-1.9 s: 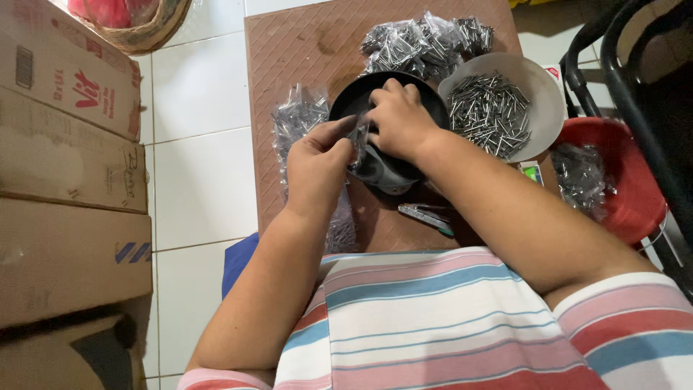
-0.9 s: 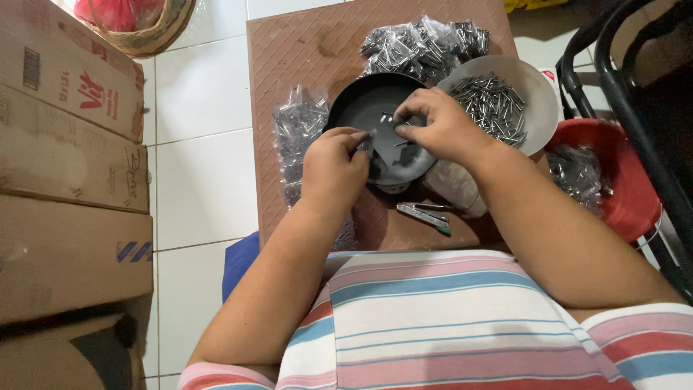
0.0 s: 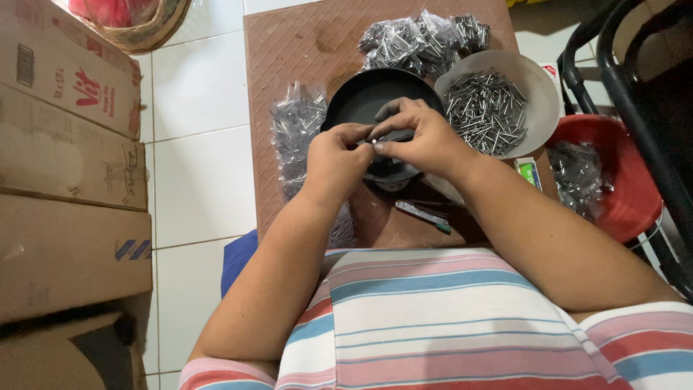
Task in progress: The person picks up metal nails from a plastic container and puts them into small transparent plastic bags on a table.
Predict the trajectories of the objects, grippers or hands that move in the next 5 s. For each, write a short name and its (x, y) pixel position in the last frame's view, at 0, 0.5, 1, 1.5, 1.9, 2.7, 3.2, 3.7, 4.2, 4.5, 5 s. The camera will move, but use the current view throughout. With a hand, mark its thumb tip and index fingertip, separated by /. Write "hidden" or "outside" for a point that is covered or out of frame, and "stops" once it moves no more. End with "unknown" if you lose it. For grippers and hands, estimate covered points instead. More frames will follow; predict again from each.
small clear plastic bag of nails: (374, 154) (369, 147) (367, 147) (368, 149) (367, 146) (366, 146) (367, 149) (361, 143) (349, 165) (300, 211) (304, 225)
left hand: (367, 146)/(373, 126) (353, 145)/(361, 123) (351, 148)/(361, 125) (353, 148)/(361, 126) (354, 148)/(361, 127) (352, 146)/(361, 124) (352, 141)/(361, 118) (382, 166)/(374, 132) (357, 159)/(360, 163) (303, 202)/(307, 209) (307, 217)/(304, 212)
right hand: (375, 148)/(373, 137) (412, 141)/(412, 117) (403, 147)/(406, 134) (398, 142)/(406, 128) (392, 104)/(393, 107) (367, 110)/(360, 108) (382, 141)/(368, 136) (373, 135)/(367, 139) (367, 151)/(366, 132) (406, 143)/(406, 135) (459, 119)/(462, 108)

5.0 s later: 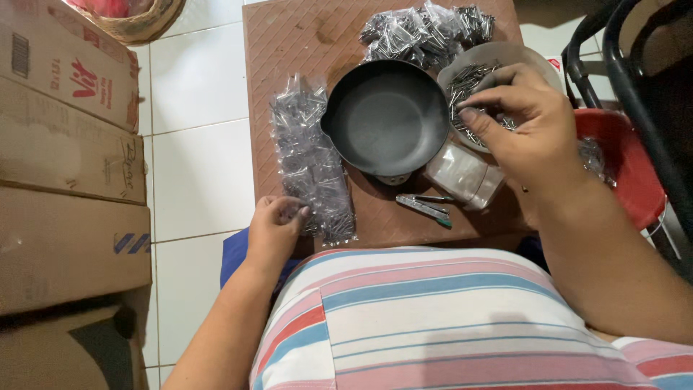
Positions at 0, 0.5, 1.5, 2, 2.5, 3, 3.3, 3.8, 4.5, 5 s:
handful of metal nails: hidden hidden (496, 103) (519, 78) (500, 64) (380, 132) stops
left hand: (306, 211)/(304, 206) (248, 215)/(250, 220) (246, 244)/(250, 255) stops
right hand: (462, 112)/(465, 101) (497, 124)/(493, 89) (488, 112)/(486, 102) (508, 88)/(509, 80) (492, 71)/(493, 58) (382, 130)/(378, 117) (388, 123)/(383, 106) (506, 117)/(513, 98) (489, 138)/(494, 111) (398, 125)/(395, 116)

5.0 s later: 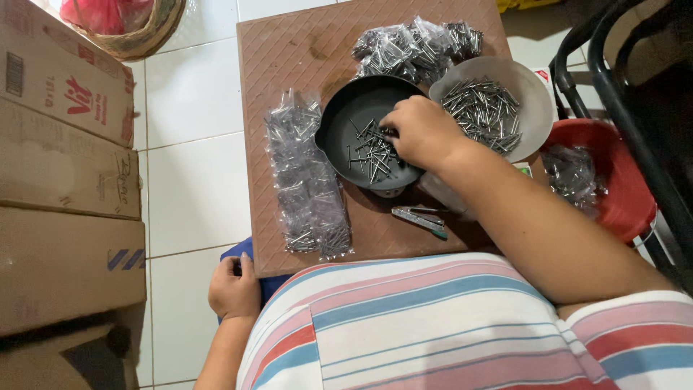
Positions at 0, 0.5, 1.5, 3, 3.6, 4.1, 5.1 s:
small clear plastic bag: hidden hidden hidden hidden (464, 193) (412, 205) (389, 186)
left hand: (245, 257)/(244, 268) (245, 256)/(245, 267) (244, 257)/(248, 269) (245, 256)/(246, 268) (242, 258)/(244, 266) (297, 215)/(307, 217) (374, 196)/(377, 197)
right hand: (392, 138)/(389, 129) (388, 141)/(385, 133) (423, 124)/(424, 120) (457, 194)/(471, 195) (467, 190)/(465, 187) (433, 210)/(426, 201) (405, 176)/(405, 162)

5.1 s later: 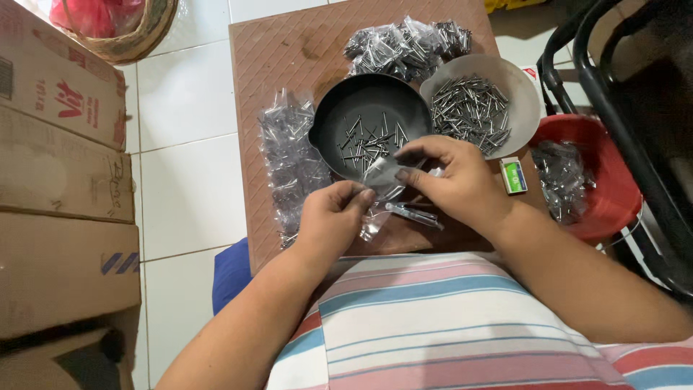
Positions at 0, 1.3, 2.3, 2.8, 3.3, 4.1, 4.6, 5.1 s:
small clear plastic bag: (382, 182) (380, 208) (352, 128) (359, 142) (366, 143) (370, 136) (373, 135) (377, 142)
left hand: (367, 193)/(371, 193) (376, 209)/(369, 203) (347, 124)/(343, 131) (347, 144)/(348, 140) (354, 148)/(357, 139) (360, 142)/(363, 125) (371, 146)/(375, 131) (371, 146)/(374, 130)
right hand: (397, 171)/(397, 157) (388, 201)/(389, 194) (372, 142)/(363, 139) (375, 175)/(373, 135) (390, 148)/(384, 139) (385, 139)/(377, 122) (383, 152)/(386, 150) (389, 145)/(387, 136)

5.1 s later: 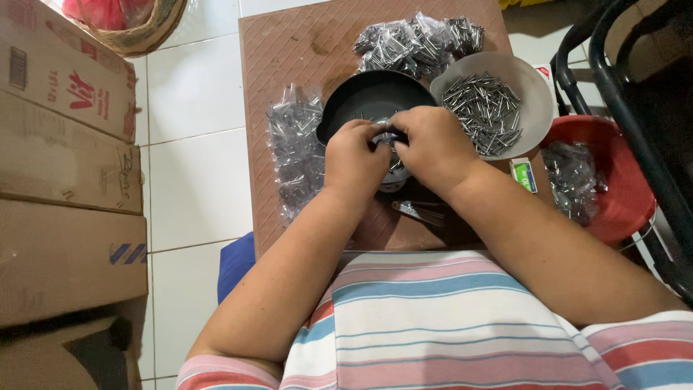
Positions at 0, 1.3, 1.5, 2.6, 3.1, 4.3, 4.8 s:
small clear plastic bag: (386, 139) (355, 142) (360, 146) (363, 148) stops
left hand: (380, 143)/(383, 126) (340, 135)/(345, 118) (345, 139)/(352, 124) (356, 146)/(362, 125) (356, 143)/(362, 121) stops
right hand: (397, 142)/(396, 133) (377, 154)/(375, 138) (394, 150)/(393, 141) (388, 117)/(383, 111) (369, 134)/(364, 121) (381, 110)/(385, 106) (357, 133)/(358, 125)

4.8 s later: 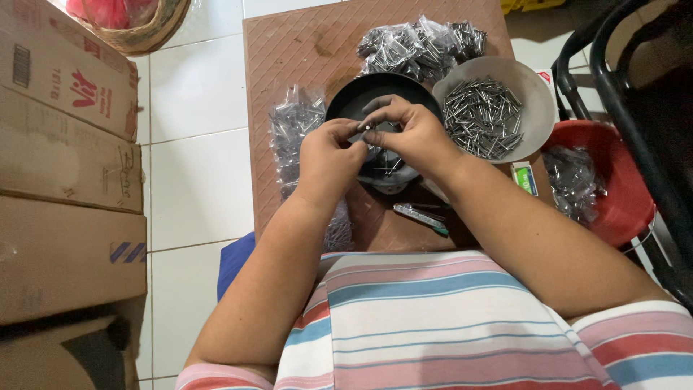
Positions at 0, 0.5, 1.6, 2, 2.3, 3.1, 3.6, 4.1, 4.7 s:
small clear plastic bag: (370, 152) (365, 144) (367, 153) (367, 148) (367, 145) (372, 152) (373, 152) (371, 156) (353, 138)
left hand: (359, 143)/(361, 122) (352, 145)/(360, 121) (353, 144)/(360, 123) (351, 145)/(359, 123) (351, 146)/(360, 124) (357, 147)/(365, 129) (356, 150)/(371, 133) (357, 145)/(365, 128) (338, 138)/(349, 114)
right hand: (361, 135)/(362, 127) (410, 154)/(405, 129) (361, 124)/(365, 115) (388, 123)/(387, 109) (389, 153)/(414, 135) (402, 143)/(404, 148) (386, 121)/(383, 111) (361, 143)/(361, 130) (394, 166)/(390, 146)

